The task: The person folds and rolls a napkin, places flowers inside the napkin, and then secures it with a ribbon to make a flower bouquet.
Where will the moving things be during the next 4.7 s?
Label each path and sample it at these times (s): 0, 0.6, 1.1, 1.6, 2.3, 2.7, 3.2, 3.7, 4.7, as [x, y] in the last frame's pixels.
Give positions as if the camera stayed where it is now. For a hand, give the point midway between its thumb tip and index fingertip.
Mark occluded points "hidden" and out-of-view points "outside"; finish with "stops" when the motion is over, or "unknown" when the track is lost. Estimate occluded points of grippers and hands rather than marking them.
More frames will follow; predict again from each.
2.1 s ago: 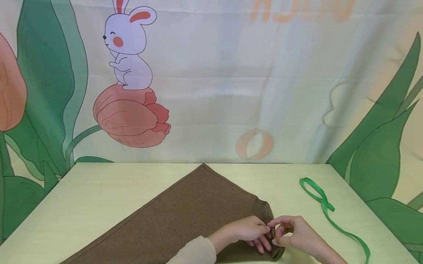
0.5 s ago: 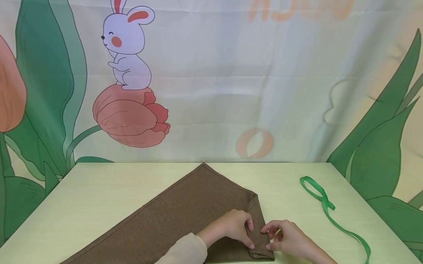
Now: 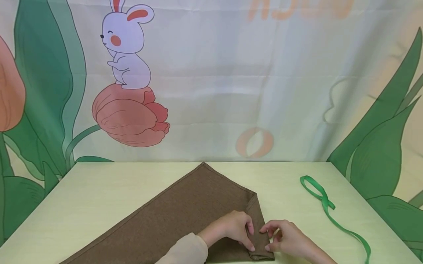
left hand: [249, 234] [249, 233] [252, 218] [252, 208] [248, 210] [247, 206] [234, 207] [226, 208] [228, 230]
right hand: [258, 232] [258, 233] [258, 233] [258, 232] [257, 228] [247, 224] [234, 226] [236, 230] [233, 235]

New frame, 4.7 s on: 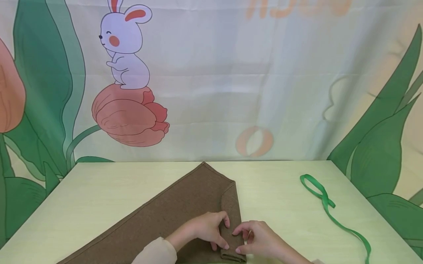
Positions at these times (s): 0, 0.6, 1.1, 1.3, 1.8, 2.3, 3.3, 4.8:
brown cloth napkin: [182, 216] [182, 217] [181, 217] [181, 217] [181, 218] [184, 219] [195, 214] [195, 213]
left hand: [227, 229] [226, 232] [227, 232] [227, 234] [226, 235] [230, 234] [235, 217] [225, 222]
right hand: [232, 234] [233, 236] [233, 237] [233, 236] [233, 229] [237, 231] [236, 223] [233, 227]

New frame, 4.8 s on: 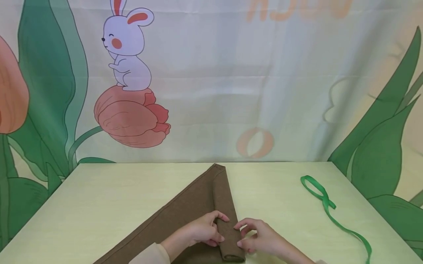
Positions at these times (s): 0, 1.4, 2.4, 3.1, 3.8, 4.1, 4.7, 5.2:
brown cloth napkin: [196, 213] [196, 211] [199, 223] [198, 220] [200, 213] [199, 214] [207, 215] [208, 219]
left hand: [226, 222] [223, 226] [222, 202] [218, 187] [220, 228] [220, 228] [233, 223] [212, 248]
right hand: [234, 227] [230, 231] [230, 233] [230, 233] [231, 232] [231, 230] [237, 219] [243, 222]

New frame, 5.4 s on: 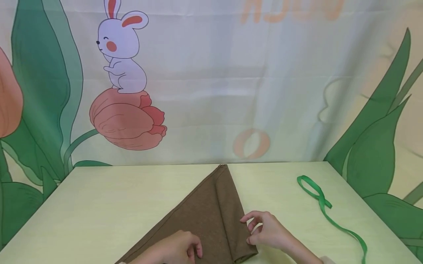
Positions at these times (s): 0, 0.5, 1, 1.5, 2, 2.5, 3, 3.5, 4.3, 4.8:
brown cloth napkin: [206, 221] [204, 224] [204, 224] [204, 223] [207, 214] [208, 211] [212, 207] [209, 213] [205, 212] [205, 212]
left hand: [198, 252] [172, 254] [151, 255] [171, 239] [224, 236] [229, 222] [218, 213] [209, 211] [209, 224] [209, 227]
right hand: [241, 224] [241, 225] [241, 225] [241, 225] [239, 223] [232, 222] [224, 229] [226, 232] [219, 234] [217, 236]

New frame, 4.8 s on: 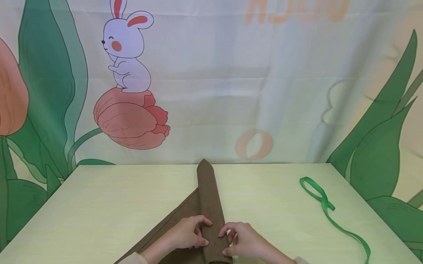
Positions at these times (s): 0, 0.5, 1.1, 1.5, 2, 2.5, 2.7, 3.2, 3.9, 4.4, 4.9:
brown cloth napkin: [208, 212] [208, 212] [223, 211] [223, 211] [220, 212] [213, 216] [211, 217] [209, 219] [208, 217] [207, 217] [221, 215]
left hand: [211, 227] [212, 227] [228, 226] [226, 221] [220, 212] [210, 210] [210, 214] [207, 220] [207, 227] [207, 229] [222, 226]
right hand: [220, 236] [221, 237] [238, 234] [234, 231] [223, 234] [221, 234] [222, 234] [217, 236] [214, 239] [213, 240] [230, 236]

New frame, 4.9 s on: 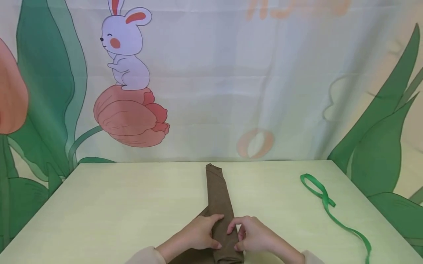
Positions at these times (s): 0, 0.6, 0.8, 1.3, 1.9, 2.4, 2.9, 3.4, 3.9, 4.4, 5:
brown cloth napkin: [221, 212] [229, 211] [224, 211] [220, 212] [211, 212] [209, 212] [207, 212] [207, 212] [209, 212] [219, 210] [213, 210]
left hand: [222, 223] [229, 205] [225, 203] [219, 204] [210, 210] [209, 220] [208, 226] [208, 228] [210, 228] [223, 221] [214, 212]
right hand: [230, 232] [237, 221] [230, 225] [224, 227] [223, 230] [218, 231] [215, 235] [214, 236] [217, 236] [227, 228] [211, 234]

